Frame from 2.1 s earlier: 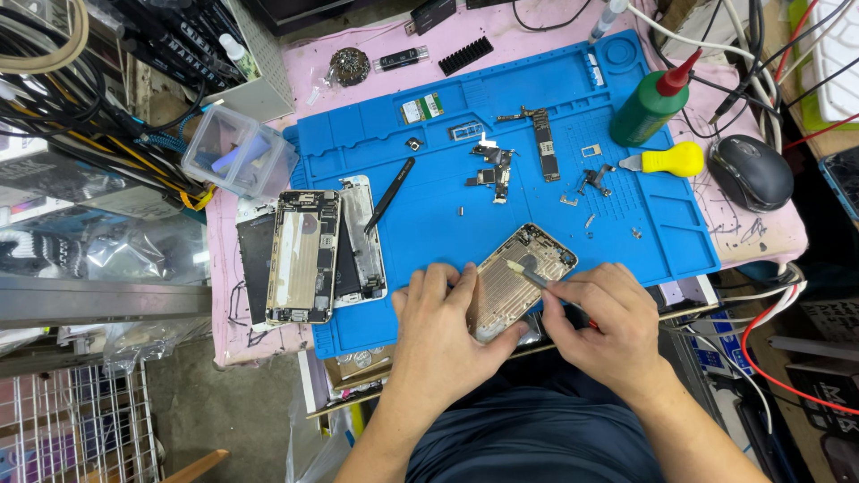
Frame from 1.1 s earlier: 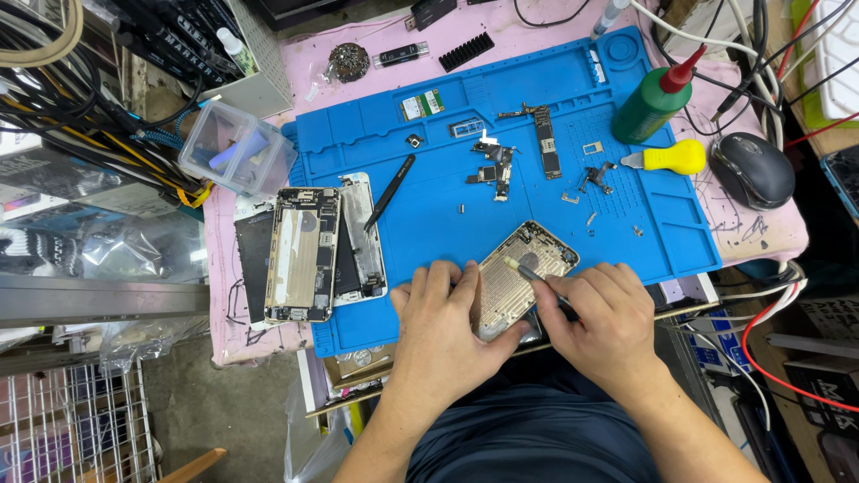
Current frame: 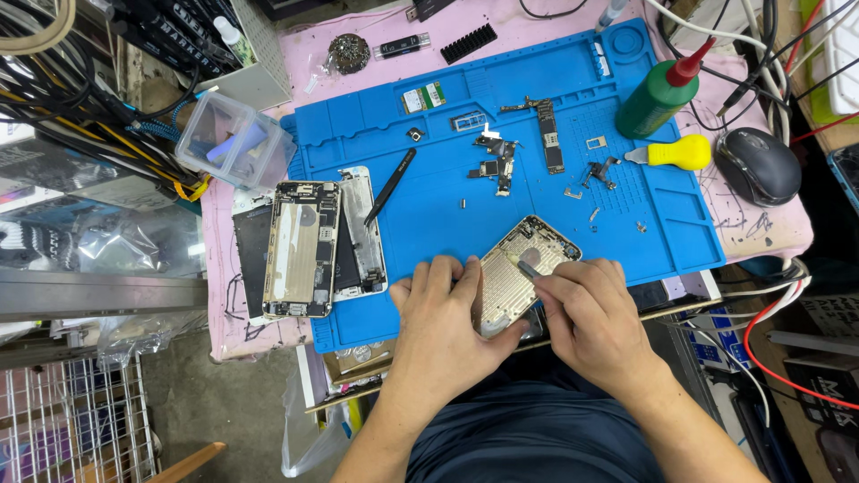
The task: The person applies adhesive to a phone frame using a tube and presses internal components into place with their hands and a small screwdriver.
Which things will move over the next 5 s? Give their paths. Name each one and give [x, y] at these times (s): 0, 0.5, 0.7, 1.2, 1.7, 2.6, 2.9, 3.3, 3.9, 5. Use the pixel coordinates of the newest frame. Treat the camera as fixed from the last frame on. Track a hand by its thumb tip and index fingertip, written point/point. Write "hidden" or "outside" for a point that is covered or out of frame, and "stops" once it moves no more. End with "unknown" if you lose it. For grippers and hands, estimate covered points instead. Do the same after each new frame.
empty metal phone back housing: [523, 272] [521, 273] [520, 274] [519, 272] [519, 272] [543, 295] [538, 297] [537, 303] [524, 262] [528, 289]
small screwdriver with red cap: [542, 283] [534, 276] [542, 279] [541, 279] [539, 279] [557, 214] [550, 219] [541, 233] [564, 192] [538, 209]
left hand: [523, 333]/[476, 266] [519, 335]/[474, 266] [516, 334]/[475, 265] [515, 333]/[474, 264] [513, 331]/[474, 264] [511, 346]/[527, 257] [508, 347]/[528, 260] [504, 349]/[529, 265] [530, 329]/[480, 241] [517, 240]/[515, 227]
right hand: [541, 291]/[542, 277] [528, 286]/[533, 268] [546, 293]/[549, 265] [538, 283]/[541, 263] [535, 286]/[537, 265] [585, 251]/[559, 237] [580, 257]/[556, 241] [583, 257]/[555, 258] [604, 244]/[571, 216] [562, 260]/[550, 241]

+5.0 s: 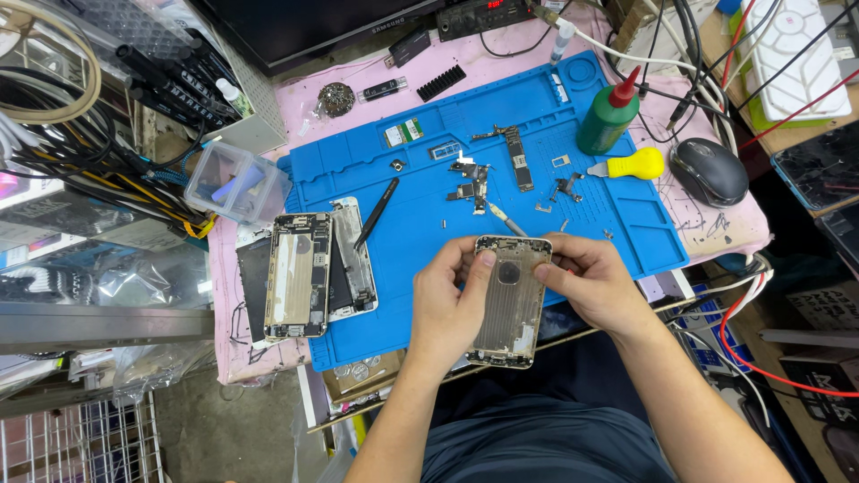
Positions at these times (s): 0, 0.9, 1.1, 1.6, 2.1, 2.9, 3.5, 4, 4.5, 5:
empty metal phone back housing: [507, 301] [474, 315] [483, 324] [492, 334] [496, 337] [518, 389] [520, 396] [524, 401] [518, 395] [515, 382]
small screwdriver with red cap: [513, 225] [564, 211] [569, 222] [556, 263] [559, 265] [574, 237] [546, 269] [545, 280] [535, 272] [538, 253]
left hand: [490, 254]/[490, 243] [443, 309]/[446, 274] [452, 323]/[452, 285] [464, 331]/[466, 292] [470, 337]/[471, 293] [476, 375]/[486, 329] [482, 386]/[490, 339] [487, 400]/[495, 349] [489, 397]/[497, 347] [477, 375]/[485, 329]
right hand: [539, 271]/[526, 255] [555, 248]/[551, 213] [548, 269]/[533, 249] [518, 284]/[521, 269] [517, 295]/[517, 273] [565, 287]/[549, 274] [545, 332]/[535, 312] [551, 342]/[537, 325] [541, 331]/[537, 325] [557, 301]/[531, 292]

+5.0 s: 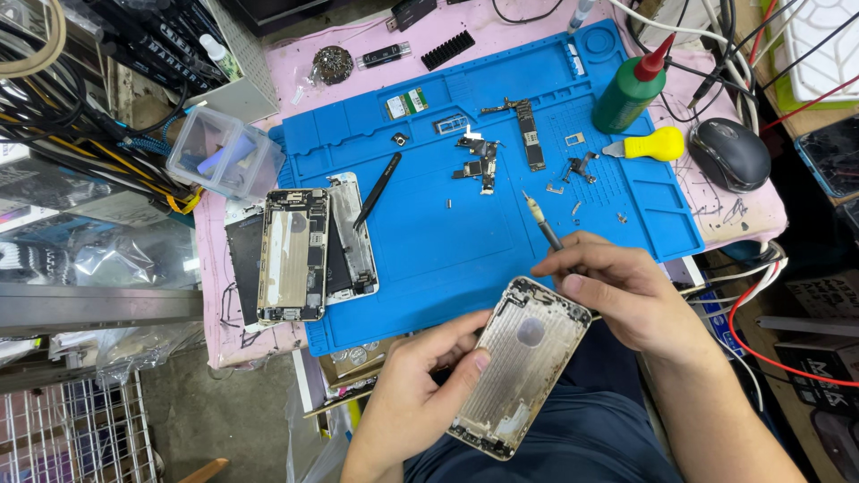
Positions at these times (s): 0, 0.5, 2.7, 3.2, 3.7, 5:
empty metal phone back housing: [519, 366] [465, 293] [452, 257] stops
small screwdriver with red cap: [550, 235] [565, 218] [549, 201] stops
black and white T-7000 glue tube: hidden hidden hidden hidden [794, 134] [535, 86]
left hand: [485, 361]/[493, 313] [436, 277]/[442, 251] [503, 366]/[506, 356] [507, 365]/[512, 356] [505, 386]/[509, 375] [472, 157]/[468, 185]
right hand: [568, 285]/[541, 275] [584, 237]/[580, 224] unknown

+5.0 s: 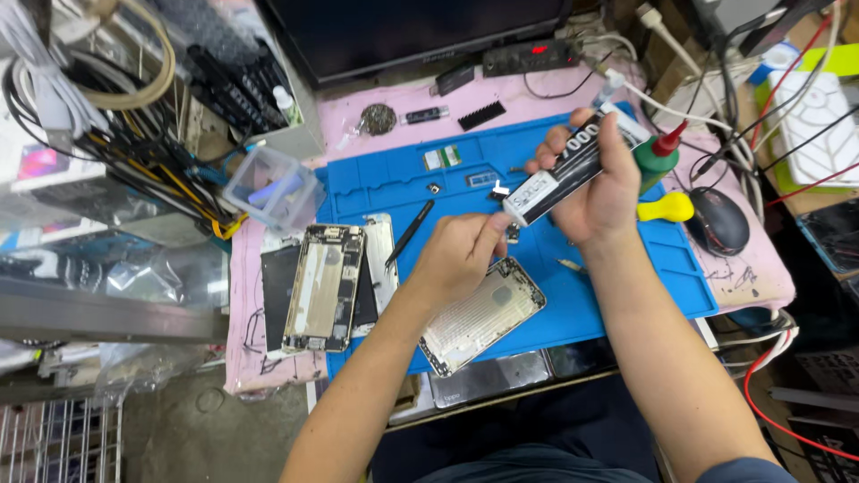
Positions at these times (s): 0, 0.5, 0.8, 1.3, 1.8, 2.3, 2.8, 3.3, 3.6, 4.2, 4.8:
black and white T-7000 glue tube: [566, 166] [586, 164] [581, 165] [579, 174] [567, 180] [561, 183] [546, 188] [543, 189] [543, 190] [544, 189] [573, 171]
small white glue tube cap: hidden [509, 221] [499, 220] hidden hidden hidden hidden hidden hidden [487, 225] [490, 223]
left hand: [507, 222]/[500, 247] [506, 229]/[495, 250] [512, 230]/[500, 223] [505, 250]/[504, 260] [514, 263]/[507, 265] [513, 266]/[508, 268] [488, 229]/[483, 236] [489, 231]/[482, 240] [490, 233]/[481, 240] [489, 233]/[479, 238] [496, 234]/[492, 222]
right hand: [619, 117]/[581, 121] [625, 116]/[596, 128] [621, 119]/[593, 134] [592, 128]/[577, 133] [575, 133]/[560, 139] [563, 137]/[550, 140] [535, 150]/[528, 150] [533, 153]/[524, 153] [531, 152]/[521, 151] [533, 152]/[522, 148] [592, 118]/[578, 133]

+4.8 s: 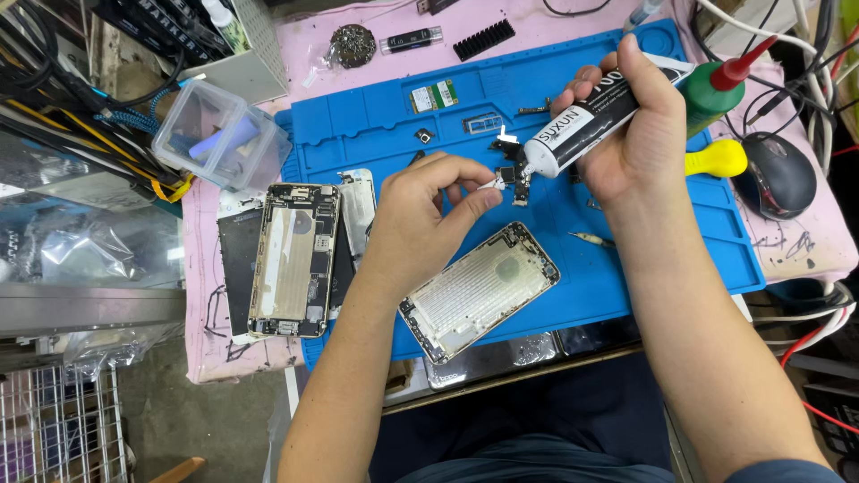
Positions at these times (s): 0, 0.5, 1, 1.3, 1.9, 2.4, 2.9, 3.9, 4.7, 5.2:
black and white T-7000 glue tube: [600, 114] [600, 113] [601, 106] [587, 116] [662, 118] [606, 117] [494, 2] [404, 53] [418, 58] [414, 62]
small white glue tube cap: [491, 184] [494, 185] [490, 191] [487, 187] [545, 174] [506, 154] [414, 115] hidden [399, 136] [401, 147]
left hand: [498, 199]/[493, 183] [500, 201]/[495, 181] [496, 204]/[488, 195] [502, 195]/[485, 176] [561, 196]/[553, 172] [514, 163]/[514, 149] [420, 123]/[421, 118] [399, 116]/[392, 133] [409, 133]/[382, 128] [423, 146]/[400, 118]
right hand: [635, 39]/[612, 62] [635, 42]/[616, 62] [634, 42]/[621, 52] [608, 59]/[606, 57] [720, 70]/[704, 54] [662, 55]/[681, 53] [540, 101]/[552, 51] [564, 232]/[527, 219] [776, 300]/[766, 308] [515, 441]/[531, 438]

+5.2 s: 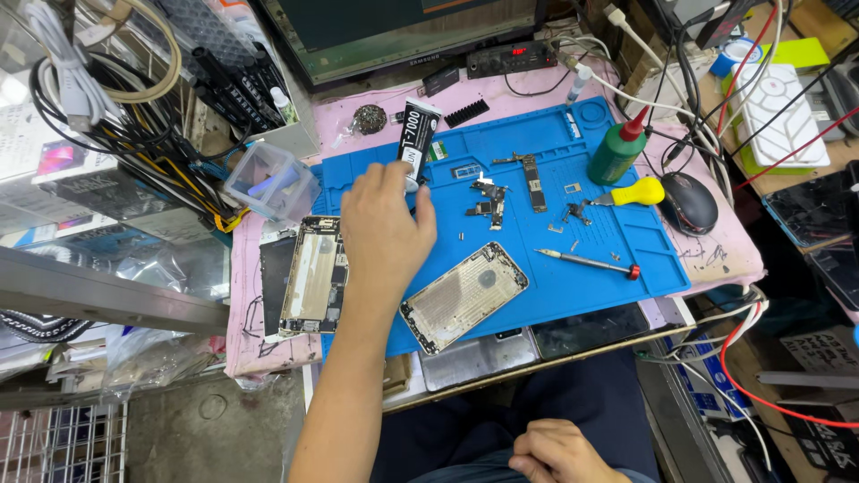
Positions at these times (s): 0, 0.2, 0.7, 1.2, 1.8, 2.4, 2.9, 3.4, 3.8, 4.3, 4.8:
small black flex cable component: [578, 211] [578, 211] [578, 211] [578, 211] [578, 211] [578, 211] [590, 214] [583, 229] [555, 292] [532, 347] [539, 354]
left hand: [423, 192]/[408, 173] [446, 255]/[433, 229] [481, 345]/[450, 277] [482, 343]/[451, 280] [477, 341]/[452, 281] [479, 341]/[452, 280] [480, 343]/[453, 281] [479, 343]/[454, 281] [471, 330]/[456, 286] [532, 373]/[525, 345] [540, 385]/[536, 367]
right hand: [510, 461]/[524, 456] [530, 434]/[542, 433] [565, 368]/[593, 375] [586, 358]/[589, 350] [640, 301]/[645, 290] [615, 255]/[617, 243] [591, 228]/[594, 223] [600, 237]/[605, 232] [570, 307]/[579, 295] [544, 368]/[545, 345] [550, 371]/[555, 355]

